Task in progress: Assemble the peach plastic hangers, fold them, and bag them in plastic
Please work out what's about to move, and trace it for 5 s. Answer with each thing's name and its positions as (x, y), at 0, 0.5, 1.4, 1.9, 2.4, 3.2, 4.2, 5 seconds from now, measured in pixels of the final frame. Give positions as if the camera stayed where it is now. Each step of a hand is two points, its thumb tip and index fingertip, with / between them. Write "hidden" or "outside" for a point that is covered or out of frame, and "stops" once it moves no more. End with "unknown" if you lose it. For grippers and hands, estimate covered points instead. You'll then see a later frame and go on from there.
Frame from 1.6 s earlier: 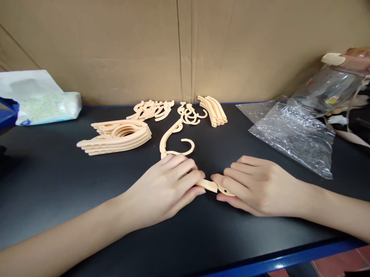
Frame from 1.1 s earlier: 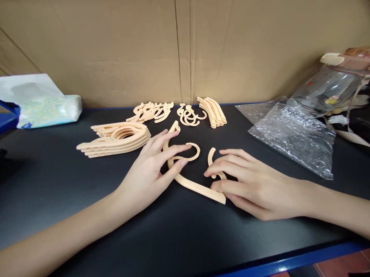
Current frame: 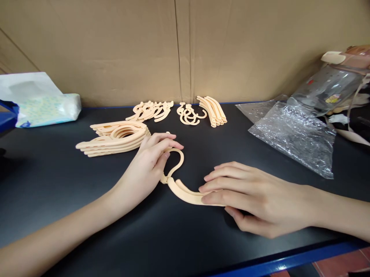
peach folding hanger: (179, 181) (194, 174) (211, 167) (201, 174) (201, 175) (119, 111) (116, 127) (115, 128)
left hand: (170, 149)/(181, 150) (171, 151)/(187, 150) (190, 173)/(196, 168) (195, 186)/(195, 175) (197, 193)/(205, 160) (130, 126)/(122, 95) (122, 137)/(120, 114) (180, 170)/(187, 139)
right hand: (228, 207)/(204, 204) (229, 168)/(208, 170) (221, 165)/(220, 159) (219, 194)/(208, 162) (216, 194)/(209, 156) (219, 190)/(206, 162) (219, 197)/(204, 170) (219, 197)/(204, 169)

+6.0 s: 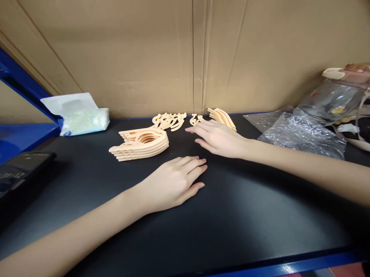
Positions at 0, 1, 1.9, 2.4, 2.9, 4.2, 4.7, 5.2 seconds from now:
peach notched hanger end piece: hidden (187, 137) (206, 167) (203, 167) (203, 167) (200, 172) stops
peach notched hanger end piece: hidden (192, 141) (213, 174) (211, 173) (212, 173) (203, 174) stops
peach hanger hook: hidden hidden hidden hidden hidden (208, 149) (206, 160) (208, 162)
left hand: (203, 183)/(206, 168) (204, 183)/(206, 175) (199, 171)/(209, 159) (198, 170)/(209, 158) (197, 171)/(207, 158) (198, 169)/(204, 157) (200, 168)/(202, 150) (199, 169)/(204, 160)
right hand: (198, 139)/(187, 132) (206, 161)/(190, 156) (220, 175)/(212, 181) (216, 147)/(208, 143) (202, 131)/(204, 136) (215, 159)/(215, 159) (216, 163)/(213, 164) (215, 164)/(211, 165)

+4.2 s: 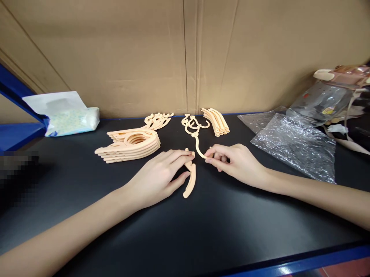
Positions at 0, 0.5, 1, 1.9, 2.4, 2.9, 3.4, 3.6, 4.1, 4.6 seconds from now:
peach notched hanger end piece: (190, 174) (191, 175) (192, 174) (191, 173) (191, 173) (191, 173) (191, 173) (191, 173) (192, 173) (200, 191)
peach notched hanger end piece: (193, 176) (195, 177) (196, 177) (196, 177) (196, 177) (196, 177) (196, 177) (196, 177) (196, 177) (205, 195)
peach hanger hook: (199, 150) (197, 161) (199, 164) (203, 164) (203, 164) (203, 164) (203, 164) (203, 164) (203, 164) (212, 182)
peach curved hanger arm: hidden hidden hidden hidden hidden hidden (219, 117) (221, 116) (227, 114) (206, 138)
peach curved hanger arm: hidden hidden hidden hidden hidden hidden (221, 115) (223, 113) (227, 110) (205, 133)
left hand: (188, 172)/(194, 159) (189, 170)/(192, 151) (189, 171)/(195, 162) (186, 171)/(195, 161) (186, 171)/(194, 162) (187, 171)/(195, 161) (186, 171)/(195, 162) (187, 171)/(195, 161) (187, 171)/(196, 161) (191, 181)/(206, 167)
right hand: (206, 161)/(206, 161) (207, 165)/(204, 166) (206, 166)/(202, 167) (221, 136)/(218, 128) (224, 127)/(223, 122) (224, 127)/(219, 124) (229, 124)/(225, 122) (232, 122)/(226, 119) (247, 112)/(238, 111) (229, 123)/(220, 124)

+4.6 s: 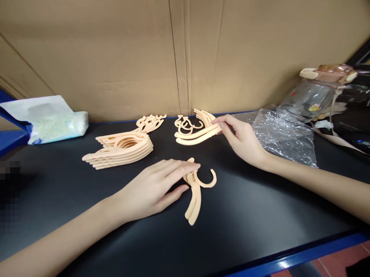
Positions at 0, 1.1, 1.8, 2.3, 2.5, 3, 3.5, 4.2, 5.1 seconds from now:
peach hanger hook: (206, 183) (210, 190) (210, 190) (210, 190) (210, 190) (210, 190) (210, 190) (209, 191) (214, 125)
peach curved hanger arm: (199, 139) (188, 155) (191, 158) (193, 158) (193, 158) (196, 154) (197, 154) (193, 157) (195, 159)
peach curved hanger arm: (197, 134) (188, 152) (191, 153) (193, 154) (193, 153) (197, 149) stops
left hand: (184, 184)/(199, 169) (173, 159)/(175, 153) (177, 165)/(181, 156) (178, 164)/(182, 156) (179, 163)/(181, 157) (181, 166)/(184, 153) (180, 168)/(183, 156) (179, 169)/(186, 163) (180, 170)/(174, 169)
right hand: (221, 123)/(212, 125) (203, 154)/(201, 151) (204, 155)/(206, 156) (205, 157)/(206, 157) (205, 156)/(205, 156) (207, 153)/(204, 149) (207, 155)/(206, 153) (203, 168)/(191, 168) (210, 139)/(212, 143)

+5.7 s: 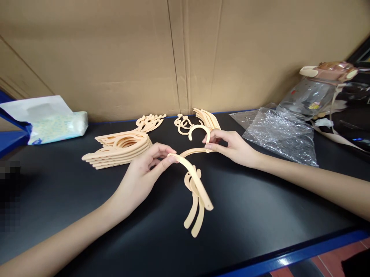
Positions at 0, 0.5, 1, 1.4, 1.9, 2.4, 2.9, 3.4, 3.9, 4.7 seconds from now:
peach hanger hook: (203, 130) (202, 130) (196, 146) (197, 147) (192, 150) (195, 149) (195, 146) (197, 148) (199, 144) (195, 149)
peach curved hanger arm: (194, 175) (156, 181) (166, 185) (171, 179) (171, 176) (169, 176) (169, 171) stops
left hand: (177, 155)/(175, 157) (175, 151)/(175, 150) (189, 180)/(191, 178) (189, 179)/(191, 180) (189, 179)/(192, 177) (189, 178)/(192, 176) (188, 172)/(191, 171) (189, 175)/(194, 174) (189, 175)/(193, 174) (190, 180)/(194, 177)
right hand: (204, 146)/(208, 148) (208, 139)/(202, 145) (200, 174)/(194, 168) (200, 172)/(194, 166) (199, 172)/(194, 168) (197, 174)/(192, 171) (198, 170)/(191, 166) (198, 172)/(194, 171) (198, 171)/(196, 167) (200, 169)/(190, 144)

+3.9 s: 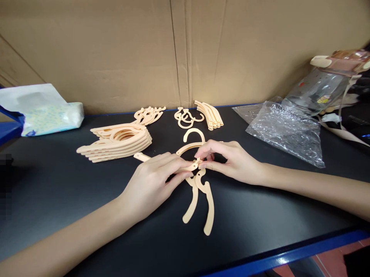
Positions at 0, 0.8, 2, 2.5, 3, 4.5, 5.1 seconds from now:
peach hanger hook: (199, 138) (196, 144) (201, 144) (201, 145) (201, 145) (200, 141) (177, 137)
peach curved hanger arm: (167, 165) (167, 165) (170, 162) (170, 162) (171, 163) (161, 177) (159, 181)
left hand: (189, 170)/(193, 169) (190, 176)/(194, 173) (191, 175)/(196, 173) (191, 173)/(196, 171) (192, 175)/(197, 173) (188, 170)/(190, 163) (185, 158)/(184, 163)
right hand: (198, 166)/(196, 161) (201, 164)/(191, 138) (201, 164)/(199, 152) (203, 165)/(201, 152) (202, 166)/(201, 154) (207, 142)/(204, 130) (202, 150)/(198, 145)

